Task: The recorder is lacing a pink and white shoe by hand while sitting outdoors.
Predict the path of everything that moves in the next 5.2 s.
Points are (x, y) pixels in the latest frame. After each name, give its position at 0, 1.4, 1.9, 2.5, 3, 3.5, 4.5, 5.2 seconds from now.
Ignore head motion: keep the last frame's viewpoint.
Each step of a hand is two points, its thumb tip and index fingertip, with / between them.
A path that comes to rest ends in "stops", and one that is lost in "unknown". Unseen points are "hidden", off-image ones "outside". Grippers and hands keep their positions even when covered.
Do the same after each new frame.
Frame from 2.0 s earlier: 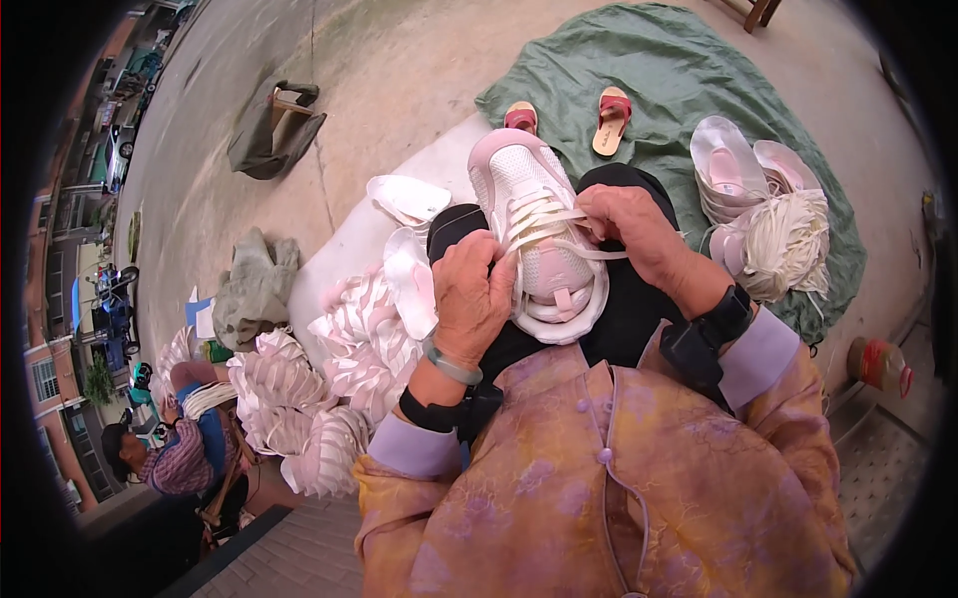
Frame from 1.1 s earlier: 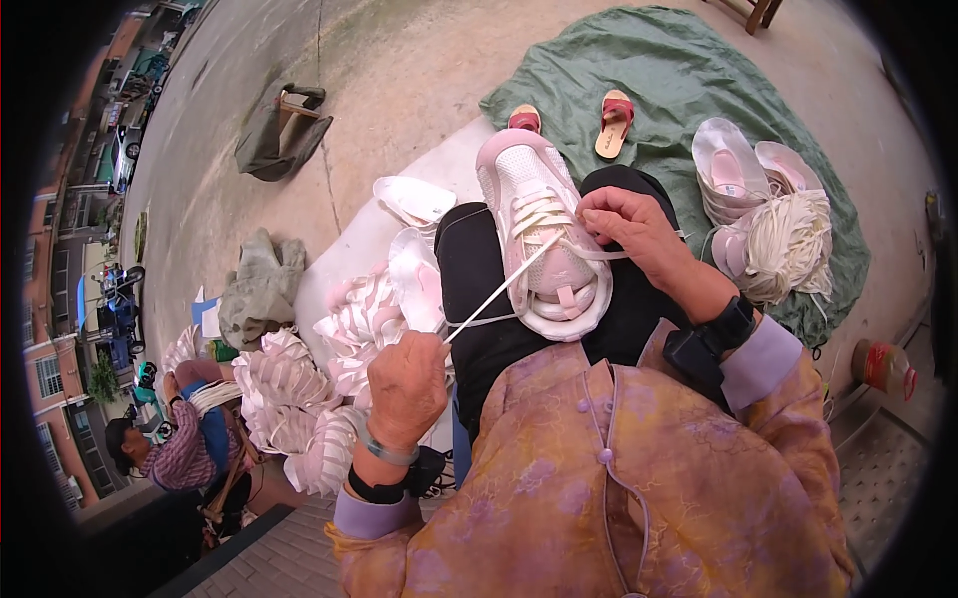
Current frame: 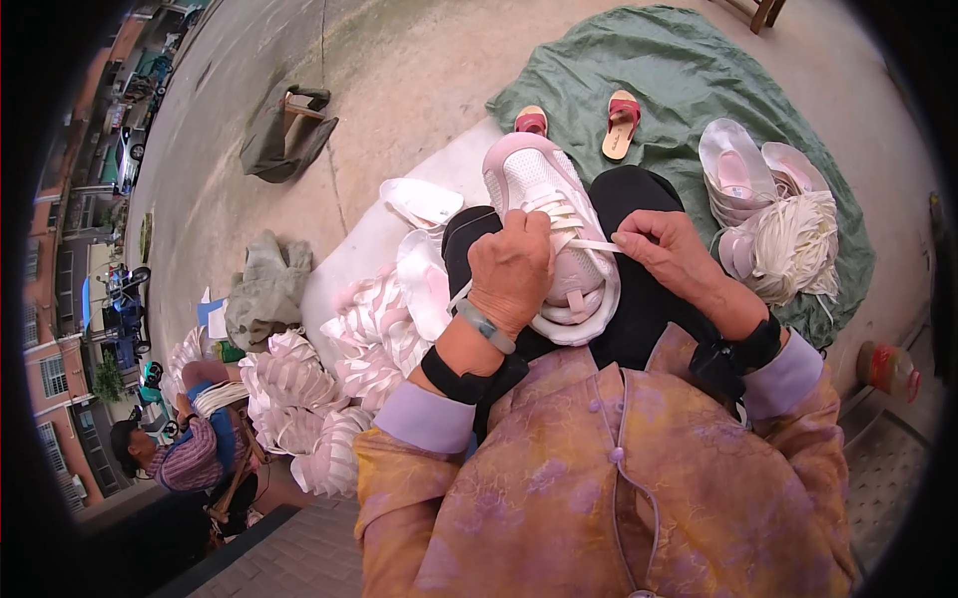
white shoelace: (566, 229) (560, 245) (561, 225) (554, 232) (549, 219) (552, 221) (541, 218) (546, 216)
left hand: (537, 239)/(535, 233) (475, 333)/(480, 310) (525, 268)/(525, 258) (540, 281)/(540, 257) (541, 275)/(547, 251) (548, 265)/(546, 249) (541, 262)/(540, 241) (550, 252)/(544, 239)
right hand: (619, 240)/(624, 246) (657, 133)/(599, 164) unknown

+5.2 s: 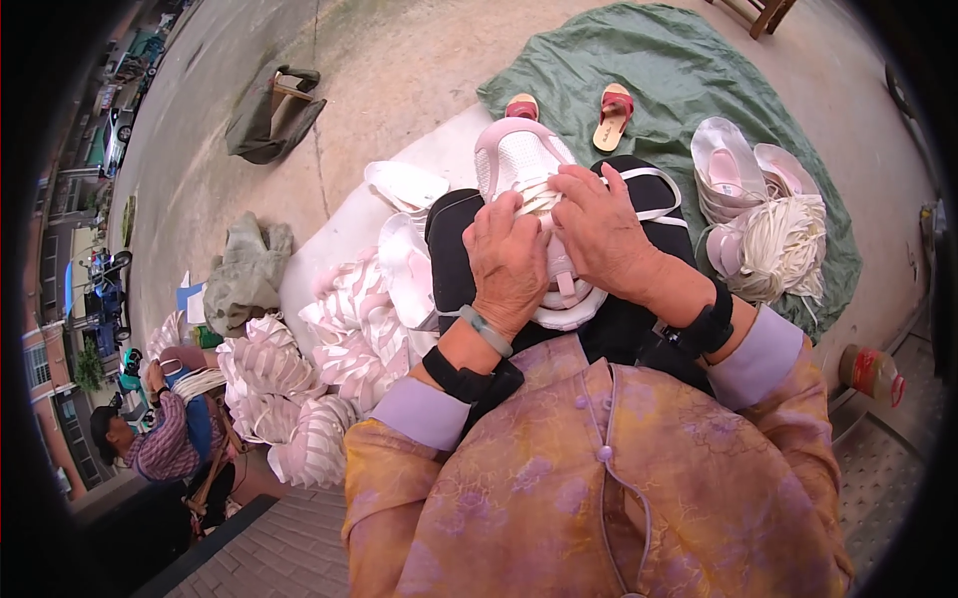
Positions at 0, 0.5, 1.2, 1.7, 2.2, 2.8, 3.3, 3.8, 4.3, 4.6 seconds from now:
left hand: (541, 236)/(536, 222) (453, 241)/(447, 243) (492, 254)/(491, 236) (361, 311)/(359, 308) (288, 347)/(291, 342) (479, 284)/(484, 308) (491, 213)/(495, 228) (491, 234)/(495, 238) (501, 238)/(505, 242) (504, 236)/(510, 241)
right hand: (570, 233)/(565, 219) (598, 201)/(592, 182) (583, 201)/(580, 182) (625, 236)/(620, 213) (786, 170)/(782, 158) (648, 234)/(646, 253) (601, 208)/(594, 204) (596, 210)/(592, 204) (587, 222)/(593, 210) (600, 233)/(608, 219)

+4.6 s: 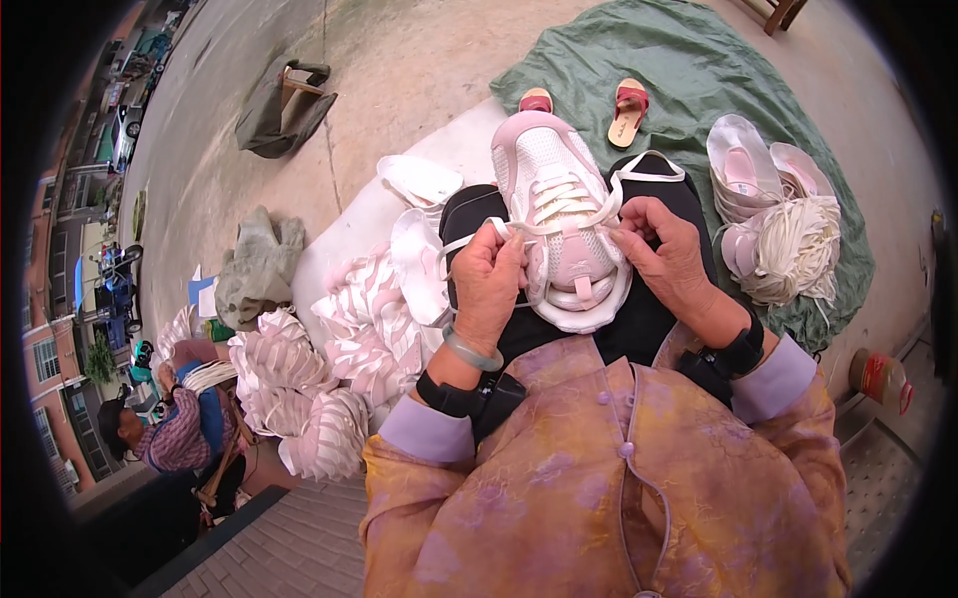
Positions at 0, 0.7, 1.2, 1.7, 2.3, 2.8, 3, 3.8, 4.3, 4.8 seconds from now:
pink and white shoe: (563, 220) (556, 219) (550, 208) (560, 219) (559, 219) (562, 219) (557, 204) (557, 201) (556, 201) (552, 222)
white shoelace: (564, 212) (554, 211) (539, 212) (565, 220) (560, 220) (568, 216) (570, 199) (576, 197) (579, 200) (558, 223)
left hand: (518, 235)/(525, 241) (547, 270)/(529, 229) (533, 261)/(533, 230) (535, 263)/(529, 236) (498, 214)/(522, 228) (543, 216)/(528, 218) (573, 246)/(575, 235) (567, 245)/(570, 227) (579, 237)/(583, 216) (490, 290)/(490, 286)
right hand: (616, 234)/(625, 220) (581, 254)/(584, 249) (561, 253)/(564, 250) (766, 290)/(770, 284) (645, 274)/(638, 247) (654, 266)/(657, 250) (598, 255)/(600, 228) (594, 262)/(596, 221) (601, 252)/(596, 224) (604, 259)/(595, 224)

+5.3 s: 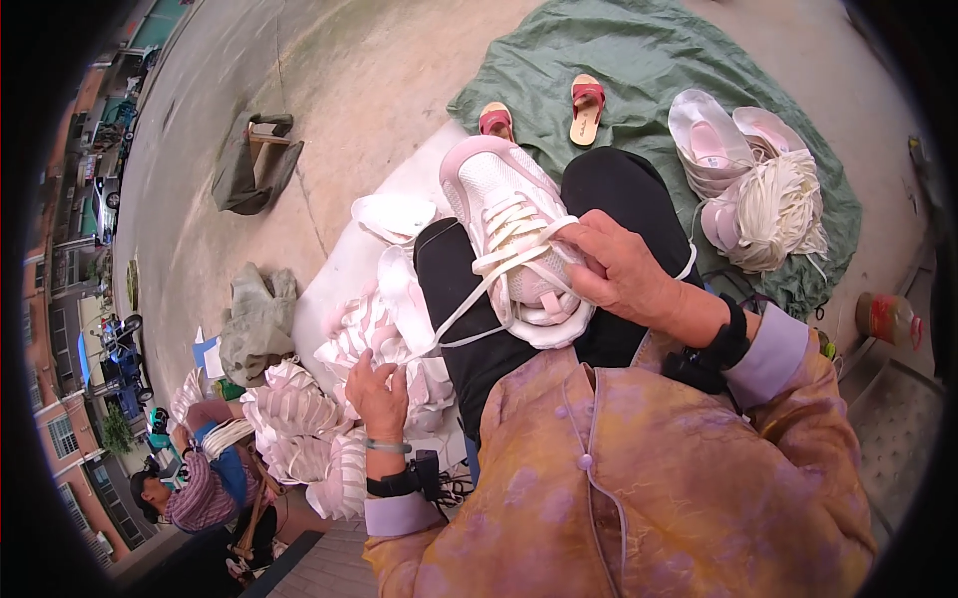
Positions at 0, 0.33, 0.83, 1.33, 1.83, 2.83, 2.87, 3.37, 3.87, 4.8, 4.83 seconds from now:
left hand: (396, 373)/(390, 366) (497, 310)/(478, 290) (473, 321)/(466, 308) (418, 349)/(412, 337) (428, 356)/(439, 378) (471, 293)/(483, 301) (471, 292)/(483, 299) (480, 298)/(484, 294) (494, 275)/(493, 274) stops
right hand: (577, 268)/(559, 235) (580, 275)/(578, 239) (638, 283)/(634, 259) (712, 221)/(700, 208) (695, 232)/(697, 266) (578, 230)/(573, 230) (577, 231)/(572, 231) (566, 242)/(577, 240) (538, 296)/(535, 297) (521, 285)/(514, 296) (521, 286)/(515, 297)

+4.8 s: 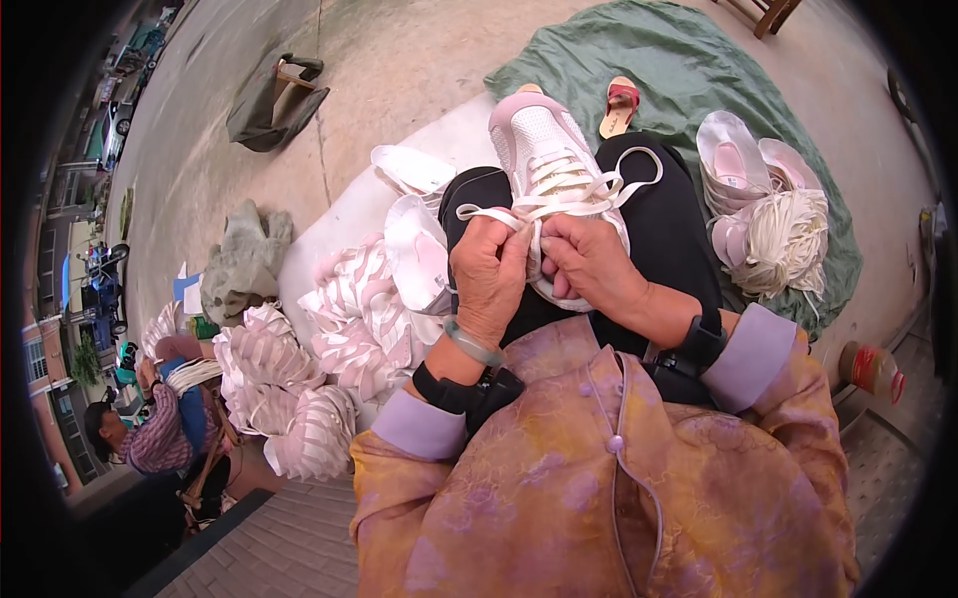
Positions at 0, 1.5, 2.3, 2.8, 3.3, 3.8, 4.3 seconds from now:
white shoelace: (563, 199) (560, 195) (567, 201) (568, 202) (570, 197) (586, 210) (599, 204)
left hand: (522, 233)/(518, 226) (583, 230)/(589, 238) (500, 244)/(505, 241) (518, 232)/(523, 226) (510, 183)/(526, 205) (388, 262)/(392, 269) (428, 298)/(431, 299)
right hand: (548, 243)/(539, 254) (613, 202)/(606, 208) (642, 186)/(628, 190) (649, 189)/(633, 197) (656, 169)/(640, 189) (693, 177)/(679, 180) (694, 176)/(682, 180)

